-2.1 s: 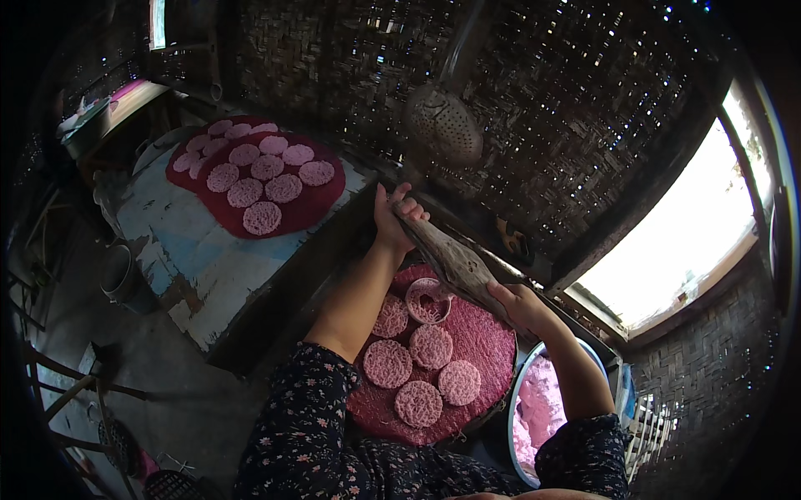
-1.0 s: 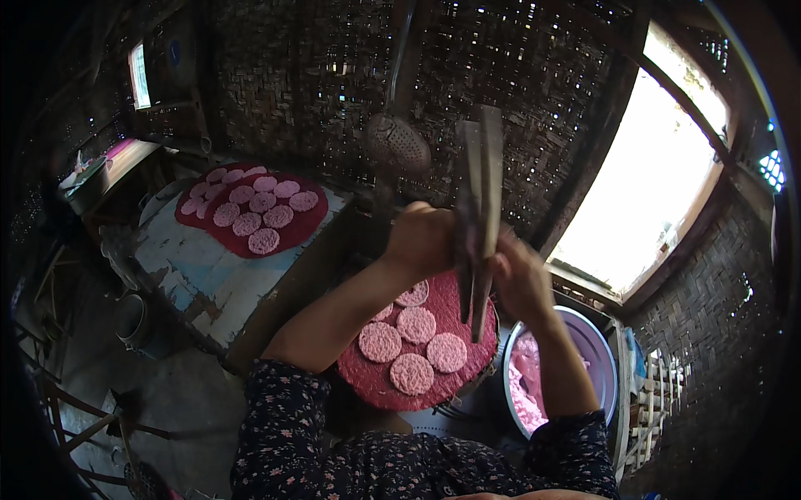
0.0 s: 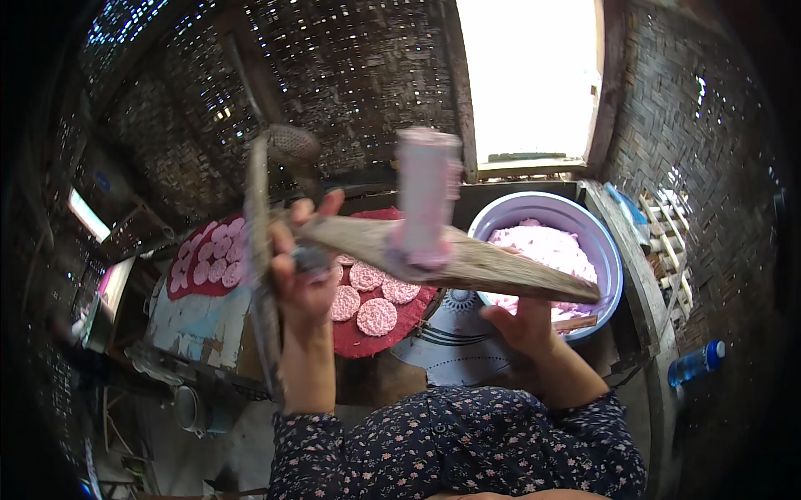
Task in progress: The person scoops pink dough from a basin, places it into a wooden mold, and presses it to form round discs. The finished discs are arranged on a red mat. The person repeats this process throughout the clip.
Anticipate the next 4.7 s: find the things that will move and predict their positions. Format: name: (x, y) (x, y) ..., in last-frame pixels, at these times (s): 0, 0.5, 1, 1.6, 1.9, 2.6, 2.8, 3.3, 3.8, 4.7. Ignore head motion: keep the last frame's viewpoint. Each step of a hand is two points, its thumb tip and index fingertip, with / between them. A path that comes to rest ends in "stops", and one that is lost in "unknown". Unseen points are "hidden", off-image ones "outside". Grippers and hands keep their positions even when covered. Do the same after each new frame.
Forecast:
wooden press plunger with white peg: (432, 254) (312, 315) (281, 338) (310, 333) (314, 336) (324, 340) (333, 337) (357, 339) (404, 318) (473, 316)
wooden press mold with metal cylinder: (267, 262) (196, 317) (173, 314) (194, 316) (192, 318) (203, 319) (214, 320) (232, 319) (293, 310) (492, 257)
wooden-handled dough spatula: (569, 325) (595, 313) (543, 334) (539, 320) (534, 304) (566, 309) (553, 303) (543, 291) (570, 306) (575, 218)
left hand: (273, 268)/(288, 250) (202, 331)/(212, 311) (181, 345)/(185, 329) (199, 345)/(207, 323) (206, 343)/(210, 328) (218, 347)/(219, 333) (227, 343)/(232, 327) (248, 342)/(246, 326) (316, 323)/(304, 299) (488, 264)/(482, 248)
right hand: (484, 303)/(505, 264) (585, 311)/(591, 311) (539, 335)/(553, 335) (538, 322)/(550, 323) (534, 306)/(543, 306) (550, 309)/(553, 309) (533, 310)/(532, 308) (529, 294)/(528, 294) (552, 309)/(551, 307) (544, 235)/(541, 223)

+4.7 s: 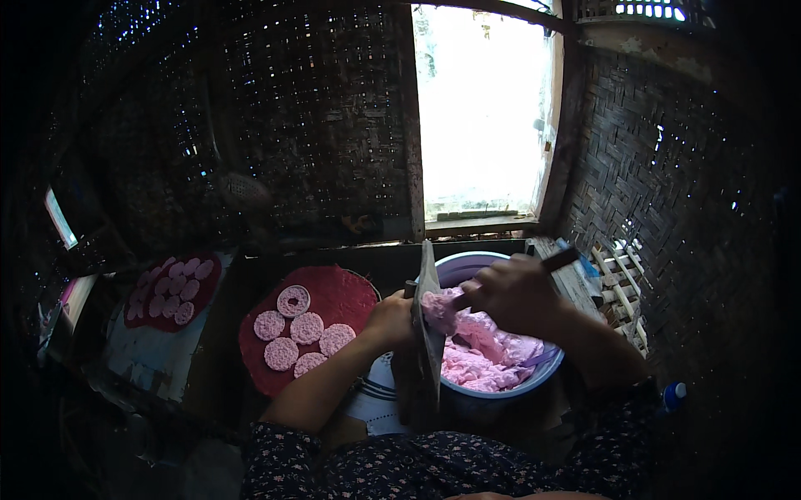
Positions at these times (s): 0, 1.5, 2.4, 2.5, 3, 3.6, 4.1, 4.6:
wooden press plunger with white peg: (408, 375) (405, 362) (420, 353) (419, 352) (408, 350) (380, 289) (289, 268) (293, 245)
wooden press mold with metal cylinder: (428, 319) (399, 299) (396, 289) (389, 286) (367, 282) (305, 317) (297, 301) (276, 271)
wooden-handled dough spatula: (507, 282) (493, 287) (472, 327) (463, 322) (496, 314) hidden hidden hidden
left hand: (423, 326)/(418, 310) (401, 310)/(402, 298) (404, 295)/(401, 283) (404, 297)/(403, 285) (378, 292)/(381, 285) (323, 338)/(322, 289) (307, 321)/(305, 299) (286, 287)/(283, 247)
right hand: (473, 300)/(472, 288) (472, 297)/(471, 290) (451, 329)/(461, 322) (453, 329)/(462, 319) (494, 328)/(504, 324) (402, 308)/(380, 275) (310, 335)/(283, 283) (310, 293)/(308, 281)

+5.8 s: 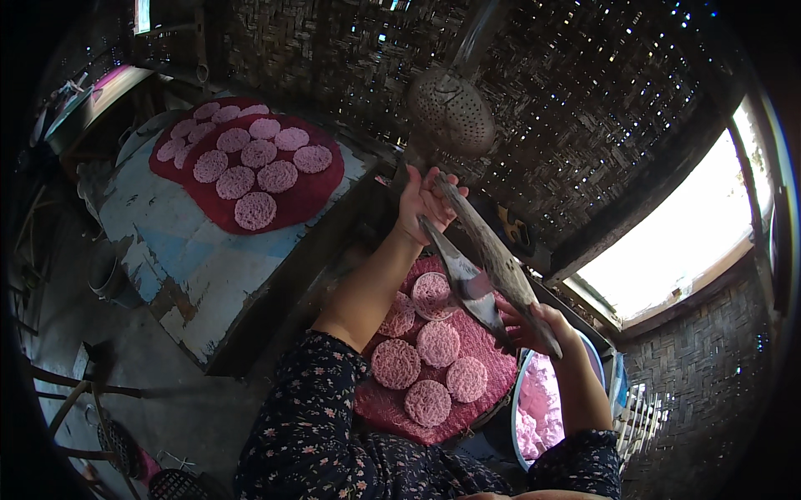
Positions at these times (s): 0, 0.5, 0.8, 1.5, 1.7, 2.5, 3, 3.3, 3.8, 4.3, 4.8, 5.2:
wooden press plunger with white peg: (497, 260) (491, 261) (541, 245) (216, 327) (178, 337) (180, 345) (179, 346) (179, 351) (177, 345) (159, 352) (155, 357) (155, 367)
wooden press mold with metal cylinder: (467, 282) (464, 283) (498, 257) (265, 339) (230, 348) (231, 357) (230, 357) (230, 360) (225, 355) (213, 367) (214, 377) (219, 386)
round ring mold: (433, 296) (433, 296) (433, 296) (428, 289) (429, 289) (429, 284) (434, 286) (442, 287) (435, 288) (475, 308) (473, 325) (473, 325)
left hand: (402, 165)/(427, 165) (404, 163)/(423, 167) (417, 146)/(460, 155) (293, 303)/(293, 340) (269, 301)/(269, 339) (247, 321)/(241, 352) (246, 322)/(233, 347) (246, 322)/(237, 356) (248, 319)/(243, 362) (234, 325)/(237, 364) (209, 359)/(226, 349) (234, 367)/(232, 367)
right hand: (534, 302)/(492, 303) (525, 304)/(490, 303) (565, 307)/(533, 282) (454, 288)/(459, 293) (453, 288)/(456, 292) (454, 279)/(459, 278) (457, 281)/(464, 274) (464, 281)/(470, 277) (460, 285)/(464, 282) (498, 303)/(500, 303) (514, 303)/(512, 305) (507, 349)/(504, 348)

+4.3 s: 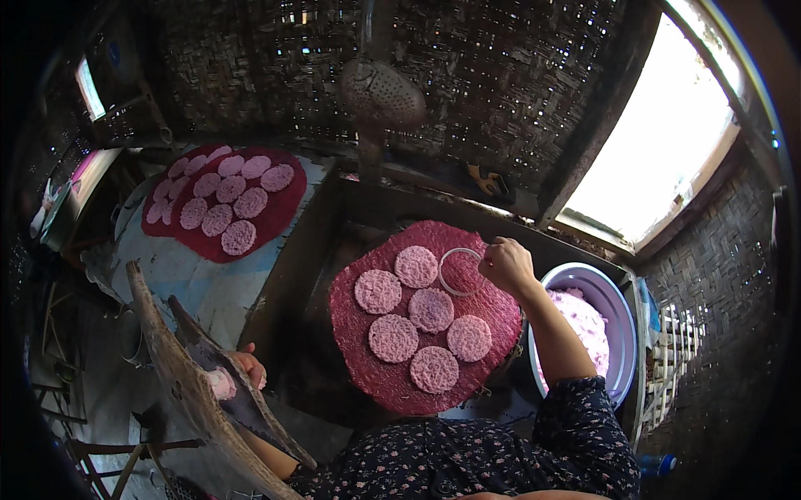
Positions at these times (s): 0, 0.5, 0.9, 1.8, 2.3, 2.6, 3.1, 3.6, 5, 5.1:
wooden press plunger with white peg: (188, 385) (180, 384) (180, 391) (209, 430) (209, 427) (221, 427) (531, 337) (544, 337) (500, 350) (491, 349)
wooden press mold with metal cylinder: (238, 387) (234, 391) (238, 397) (263, 424) (255, 417) (267, 422) (464, 359) (497, 373) (477, 373) (471, 373)
round ring mold: (462, 271) (464, 287) (464, 287) (464, 287) (459, 372) stops
round red mat: (425, 317) (425, 317) (423, 324) (428, 339) (424, 333) stops
left hand: (248, 346)/(257, 379) (225, 376)/(239, 365) (247, 377)/(246, 378) (284, 411)/(268, 404) (266, 365)/(278, 398) (272, 370)/(276, 415) (462, 381)/(465, 331) (432, 245)/(479, 217) (403, 261)/(429, 275) (391, 258)/(418, 272)
right hand: (487, 261)/(491, 260) (504, 257)/(505, 259) (513, 304)/(512, 304) (500, 401)/(500, 383) (469, 404)/(460, 394) (463, 405)/(454, 391) (559, 400)/(481, 384) (592, 359)/(525, 397) (537, 375)/(520, 384) (526, 376)/(510, 381)

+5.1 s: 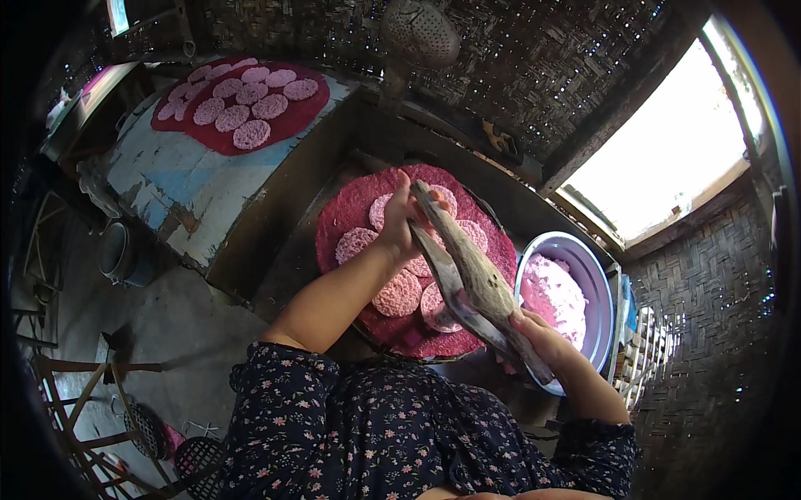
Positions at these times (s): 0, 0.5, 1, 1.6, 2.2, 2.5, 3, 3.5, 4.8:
wooden press plunger with white peg: (482, 279) (491, 281) (397, 263) (258, 279) (256, 277) (253, 279) (254, 279) (255, 278) (295, 275)
wooden press mold with metal cylinder: (458, 300) (466, 302) (366, 263) (301, 310) (301, 312) (298, 313) (297, 309) (298, 305) (333, 316)
round ring mold: (442, 307) (442, 307) (442, 307) (442, 307) (442, 307) (442, 307) (442, 307) (441, 306) (480, 283)
left hand: (400, 172)/(424, 190) (400, 168)/(433, 183) (407, 282)/(404, 245) (273, 234)/(295, 259) (288, 235)/(302, 267) (291, 237)/(302, 271) (298, 241)/(302, 277) (277, 248)/(304, 262) (318, 261)/(343, 260)
right hand: (513, 313)/(494, 322) (523, 314)/(499, 328) (471, 342)/(486, 290) (447, 360)/(472, 307) (448, 369)/(462, 321) (449, 374)/(454, 330) (474, 314)/(479, 306) (470, 307)/(471, 307) (506, 292)/(510, 289)

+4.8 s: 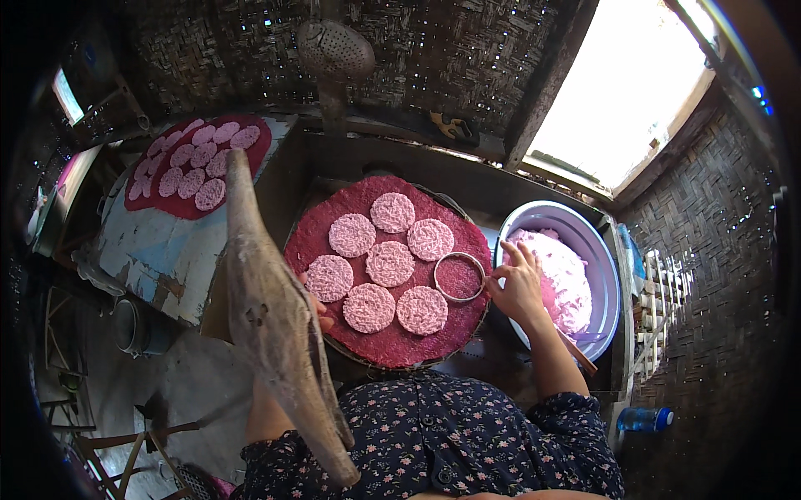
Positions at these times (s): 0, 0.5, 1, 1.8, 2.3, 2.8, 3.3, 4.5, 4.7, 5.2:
wooden press plunger with white peg: (273, 315) (484, 233) (498, 243) (484, 232) (497, 233) (507, 217) (510, 226) (551, 257) (452, 247) (256, 274)
wooden press mold with metal cylinder: (317, 344) (460, 259) (485, 265) (480, 253) (483, 251) (489, 233) (488, 235) (414, 251) (309, 258) (136, 320)
wooden-handled dough spatula: (577, 354) (577, 354) (577, 354) (577, 354) hidden hidden hidden hidden (577, 342) (571, 289)
left hand: (287, 297)/(316, 290) (399, 177)/(442, 158) (397, 168)/(433, 160) (385, 152)/(423, 154) (450, 185)/(463, 205) (464, 223)/(464, 245) (492, 257)/(486, 217) (446, 238)/(447, 218) (305, 249)/(319, 230) (131, 336)/(142, 312)
right hand: (487, 280)/(492, 275) (531, 273)/(487, 299) (538, 261)/(524, 294) (523, 253)/(523, 288) (538, 268)/(521, 286) (539, 260)/(519, 277) (544, 271)/(521, 287) (557, 319)/(564, 302) (557, 342)/(555, 341) (530, 291)/(530, 295)

